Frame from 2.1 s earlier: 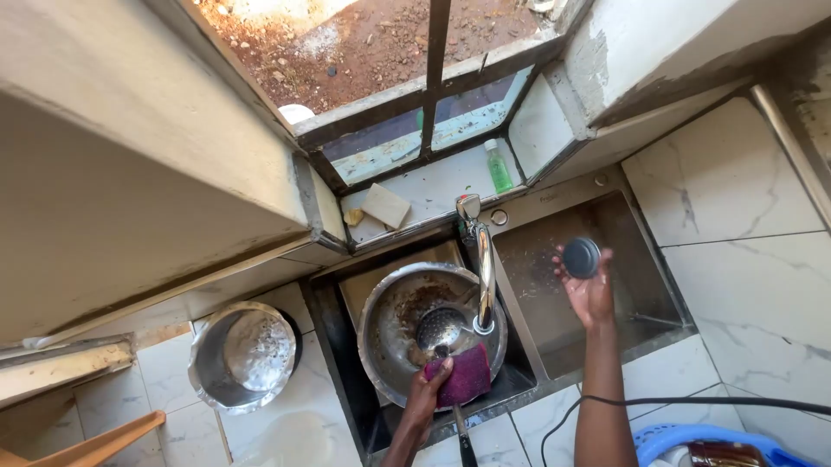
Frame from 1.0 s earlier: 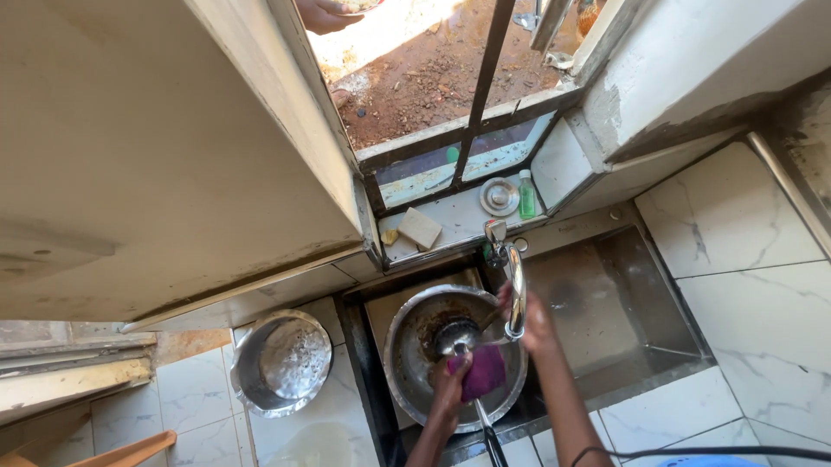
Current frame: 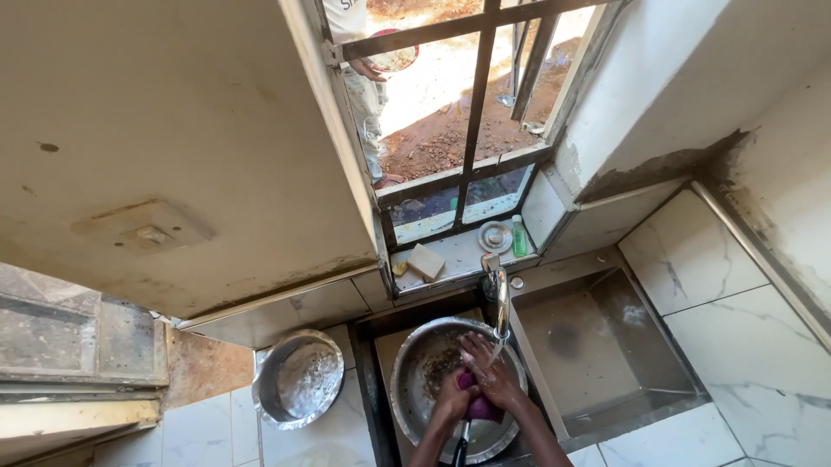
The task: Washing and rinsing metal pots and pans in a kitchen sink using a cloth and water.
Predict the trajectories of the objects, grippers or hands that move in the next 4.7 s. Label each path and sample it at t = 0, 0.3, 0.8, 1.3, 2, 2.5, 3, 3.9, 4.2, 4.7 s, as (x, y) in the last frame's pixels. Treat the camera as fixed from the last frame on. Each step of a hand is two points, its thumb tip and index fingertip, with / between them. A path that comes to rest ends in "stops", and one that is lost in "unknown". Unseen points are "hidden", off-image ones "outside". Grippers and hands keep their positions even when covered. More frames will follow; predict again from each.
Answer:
purple scouring cloth: (482, 402) (484, 400) (478, 384) (477, 386) (453, 379) (437, 375) (437, 375) hidden hidden hidden
metal skimmer with black handle: (469, 402) (467, 398) (461, 379) (457, 393) (453, 434) (445, 425) (445, 425) hidden hidden hidden
left hand: (480, 388)/(483, 370) (479, 389)/(472, 363) (469, 372)/(468, 355) (469, 366)/(470, 359) (457, 392)/(462, 391) (511, 450)/(518, 430) outside (84, 394)/(100, 392) (209, 322)/(218, 325) (231, 341)/(235, 348)
right hand: (466, 357)/(462, 334) (462, 337)/(460, 331) (492, 328)/(483, 327) (494, 356)/(489, 349) (472, 385)/(469, 386) (526, 417)/(504, 399) (517, 466)/(552, 455) (231, 354)/(234, 358) (337, 300)/(337, 299) (338, 257)/(337, 260)

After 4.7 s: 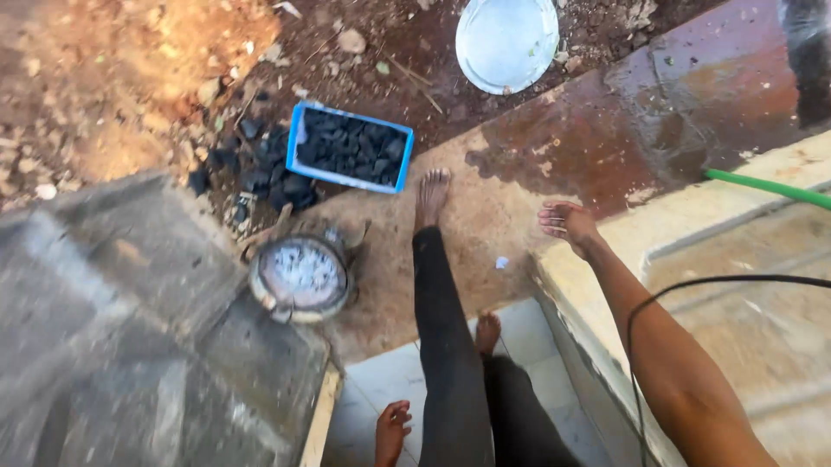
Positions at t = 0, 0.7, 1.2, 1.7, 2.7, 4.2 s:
large flat metal pot lid: (506, 40) (506, 40) (562, 53) (575, 332) outside outside
left hand: (408, 401)/(415, 402) (425, 255)/(421, 249) (390, 277)/(386, 267) (483, 335)/(464, 292) outside outside
right hand: (560, 207)/(551, 206) (577, 103)/(584, 97) (564, 115)/(603, 120) (547, 352)/(573, 350) unknown

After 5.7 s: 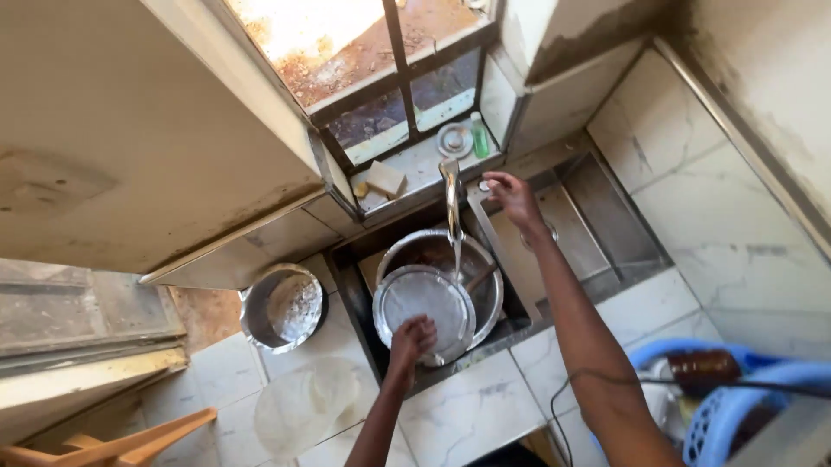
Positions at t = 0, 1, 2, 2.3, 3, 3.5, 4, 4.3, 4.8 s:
purple scouring cloth: hidden (397, 244) (397, 244) (397, 244) (397, 244) (397, 244) (404, 249) (408, 252) (414, 256)
large flat metal pot lid: (423, 313) (427, 310) (425, 307) (424, 304) (405, 318) (400, 314) (412, 309) (388, 278) (377, 236)
cream bar of soap: (386, 179) (386, 179) (386, 179) (386, 179) (381, 184) (432, 264) (432, 271) (429, 287) (450, 277)
left hand: (424, 321)/(427, 314) (422, 346)/(430, 342) (413, 339)/(422, 336) (429, 334)/(437, 330) (393, 327)/(393, 328) (384, 318)/(383, 315) (385, 315)/(375, 306) (372, 301)/(370, 289) (353, 260)/(356, 234)
right hand: (489, 180)/(484, 173) (428, 180)/(465, 167) (461, 231)/(456, 232) (405, 209)/(377, 171) (403, 193)/(374, 181) (421, 265)/(424, 253) (425, 285)/(426, 269) (415, 292)/(420, 279) (437, 286)/(440, 274)

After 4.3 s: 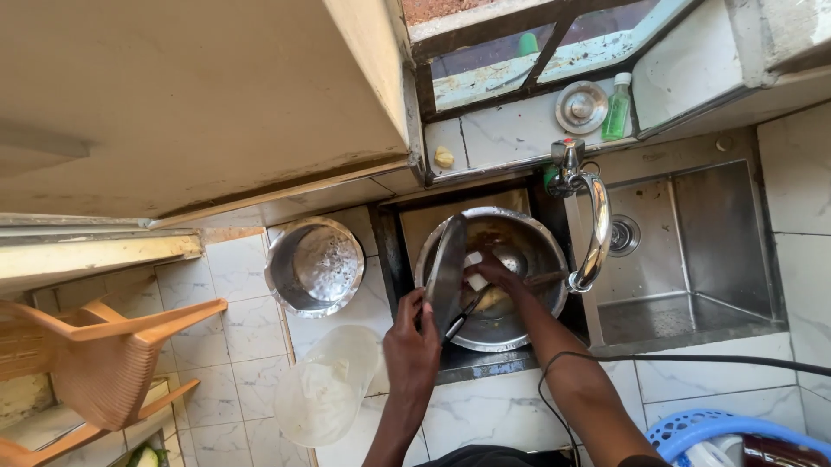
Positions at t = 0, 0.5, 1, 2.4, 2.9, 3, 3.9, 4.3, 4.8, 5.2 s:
purple scouring cloth: (482, 256) (484, 257) (501, 272) (476, 389) (490, 393) (509, 405) (522, 366) (532, 344) (498, 394) (506, 339)
metal skimmer with black handle: (478, 296) (478, 296) (478, 296) (478, 296) (478, 296) (478, 296) (478, 296) (480, 285) (479, 314) (484, 345)
large flat metal pot lid: (445, 275) (441, 214) (436, 229) stops
cream bar of soap: (475, 270) (502, 264) (509, 278) (499, 313) (509, 323) (523, 322) (604, 407) stops
left hand: (426, 308)/(424, 290) (407, 240)/(418, 211) (470, 280)/(465, 259) (467, 312)/(476, 312) (477, 324)/(483, 314) (487, 333)/(494, 321) (508, 328)/(509, 310) (474, 306)/(469, 297) (477, 366)/(473, 337) (481, 376)/(488, 361)
right hand: (458, 271)/(464, 253) (484, 269)/(490, 255) (487, 291)/(497, 269) (493, 289)/(493, 294) (495, 309)/(514, 298) (514, 306)/(524, 302) (514, 337)/(519, 314) (529, 306)/(533, 292) (471, 335)/(470, 310) (489, 293)/(481, 275)

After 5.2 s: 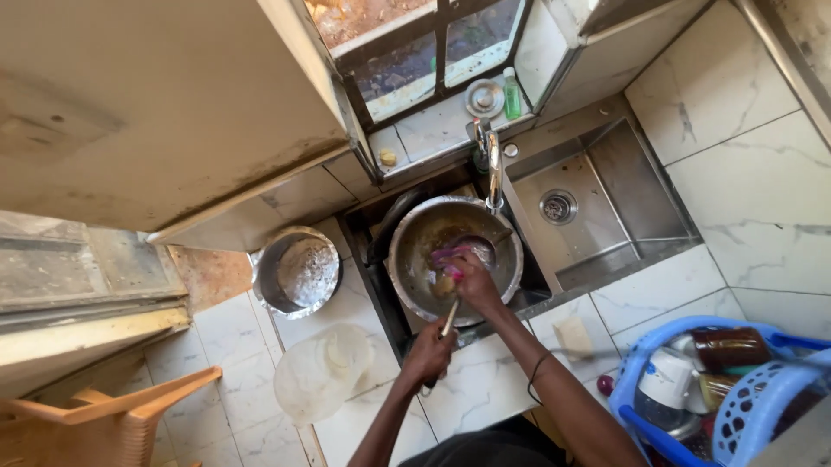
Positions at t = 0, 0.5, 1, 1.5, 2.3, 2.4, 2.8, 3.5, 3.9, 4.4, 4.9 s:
purple scouring cloth: (452, 262) (456, 258) (447, 277) (454, 273) (487, 268) (478, 257) (481, 256) (496, 252) (473, 289) (523, 248) (478, 249)
metal skimmer with black handle: (454, 305) (446, 302) (431, 287) (451, 282) (447, 294) (455, 294) (463, 293) (468, 286) (459, 282) (469, 281) (463, 294)
left hand: (456, 329)/(462, 320) (441, 333)/(448, 321) (434, 318)/(437, 312) (453, 322)/(451, 306) (449, 323)/(444, 314) (457, 327)/(452, 318) (462, 325)/(461, 310) (468, 321)/(471, 310) (472, 330)/(465, 305) (471, 323)/(474, 312) (461, 342)/(463, 316)
right hand: (454, 269)/(444, 254) (458, 266)/(444, 256) (437, 282)/(434, 267) (443, 278)/(448, 262) (482, 270)/(495, 251) (472, 266)/(482, 242) (470, 267)/(480, 246) (481, 262)/(497, 247) (463, 287)/(467, 283) (506, 255)/(512, 240) (476, 266)/(470, 237)

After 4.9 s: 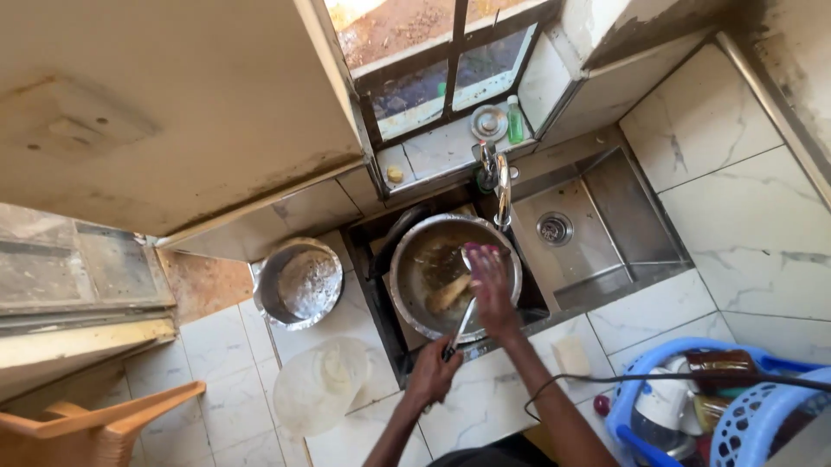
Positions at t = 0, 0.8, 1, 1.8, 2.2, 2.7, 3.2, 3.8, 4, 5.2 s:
purple scouring cloth: (480, 262) (491, 279) (470, 296) (465, 304) (473, 321) (556, 337) (518, 340) (545, 288) (499, 291) (455, 313)
metal skimmer with black handle: (467, 305) (481, 282) (481, 273) (472, 272) (424, 303) (558, 268) (570, 272) (572, 238) stops
wooden cooking spoon: (458, 287) (458, 287) (458, 287) (458, 287) (458, 287) (458, 287) (458, 287) (463, 287) (463, 289) (455, 306)
left hand: (463, 353)/(464, 328) (466, 338)/(467, 308) (466, 329)/(463, 312) (462, 320)/(457, 312) (429, 351)/(432, 339) (567, 282)/(568, 294) (554, 284)/(558, 290) (475, 286)/(480, 286) (470, 320)/(469, 320) (457, 358)/(453, 350)
right hand: (479, 278)/(473, 250) (509, 256)/(480, 264) (468, 285)/(469, 282) (461, 309)/(466, 293) (488, 303)/(479, 296) (563, 322)/(563, 314) (514, 339)/(517, 325) (541, 289)/(544, 273) (492, 296)/(482, 273) (453, 320)/(453, 293)

